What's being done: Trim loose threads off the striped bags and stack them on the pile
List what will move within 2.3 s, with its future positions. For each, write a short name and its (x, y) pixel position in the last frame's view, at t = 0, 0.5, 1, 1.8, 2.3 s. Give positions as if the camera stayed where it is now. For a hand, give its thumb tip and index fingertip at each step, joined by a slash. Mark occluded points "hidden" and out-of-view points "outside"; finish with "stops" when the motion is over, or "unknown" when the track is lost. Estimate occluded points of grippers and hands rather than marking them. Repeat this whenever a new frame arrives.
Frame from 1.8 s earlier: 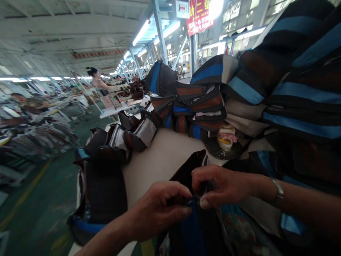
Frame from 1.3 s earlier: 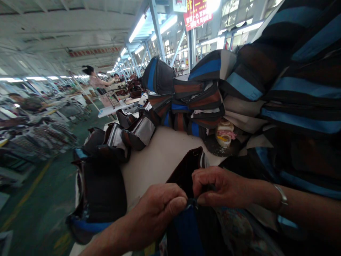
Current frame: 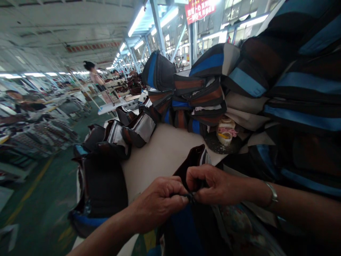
black bag with blue stripe: (191, 217) (193, 216) (193, 215) (192, 218) (203, 229)
left hand: (187, 202)/(187, 212) (191, 206)/(190, 210) (190, 205)/(189, 211) (190, 196)/(185, 218) (201, 222)/(195, 228)
right hand: (200, 200)/(194, 194) (198, 206)/(192, 194) (199, 201)/(194, 195) (201, 207)/(201, 211) (203, 213)/(209, 217)

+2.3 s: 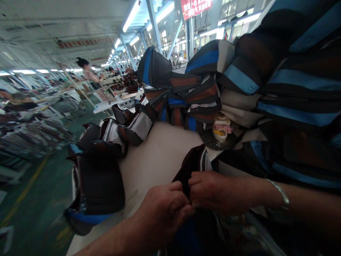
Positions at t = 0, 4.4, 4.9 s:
black bag with blue and brown stripes: (209, 58) (179, 21) (182, 166)
right hand: (195, 205)/(201, 209) outside (197, 157)/(199, 163)

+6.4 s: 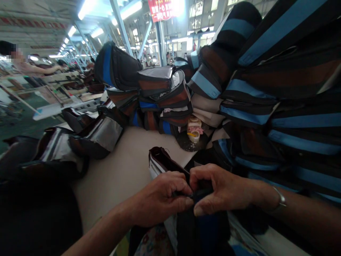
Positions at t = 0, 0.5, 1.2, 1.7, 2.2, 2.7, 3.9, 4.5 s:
black bag with blue and brown stripes: (192, 213) (190, 216) (196, 225) (151, 231) (145, 245) (149, 242) (150, 240) (154, 242)
left hand: (193, 204)/(191, 207) (193, 194)/(188, 212) (182, 216)/(187, 223) (126, 208)/(121, 216) (147, 242)/(145, 230) (147, 238)/(145, 238) (140, 227)/(134, 238) (143, 225)/(140, 243)
right hand: (197, 219)/(197, 196) (202, 201)/(201, 209) (208, 216)/(210, 216) (162, 215)/(157, 200) (150, 230)/(154, 216) (151, 222)/(157, 219) (156, 220)/(153, 211) (162, 228)/(156, 227)

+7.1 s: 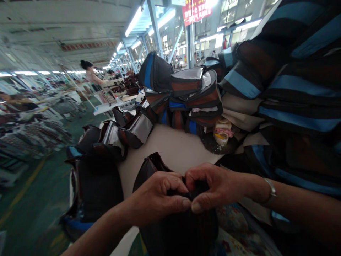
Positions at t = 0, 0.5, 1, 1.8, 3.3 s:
black bag with blue and brown stripes: (176, 213) (176, 213) (180, 219) (177, 225) (172, 226)
left hand: (194, 206)/(189, 208) (186, 193)/(181, 211) (194, 210)/(182, 225) (165, 208)/(165, 205) (169, 210)/(165, 224)
right hand: (196, 216)/(194, 197) (197, 196)/(196, 201) (200, 201)/(198, 205) (192, 238)/(187, 204) (183, 204)/(180, 208)

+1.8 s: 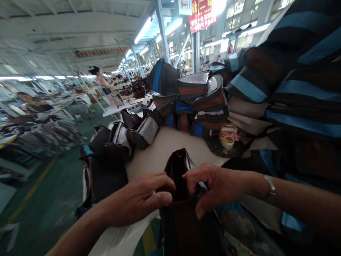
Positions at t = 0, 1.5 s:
left hand: (176, 200)/(174, 199) (178, 204)/(175, 216)
right hand: (201, 228)/(195, 199) (191, 199)/(189, 202)

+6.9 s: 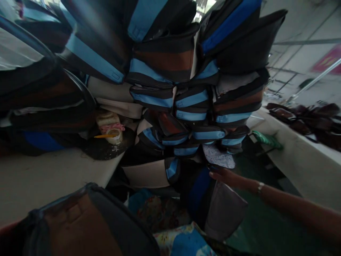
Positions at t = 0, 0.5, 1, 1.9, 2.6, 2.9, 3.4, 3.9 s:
black bag with blue and brown stripes: (210, 201) (205, 203) (193, 186) hidden hidden hidden hidden hidden
right hand: (209, 173)/(218, 180) (203, 165)/(210, 173) (179, 157)/(184, 161) unknown

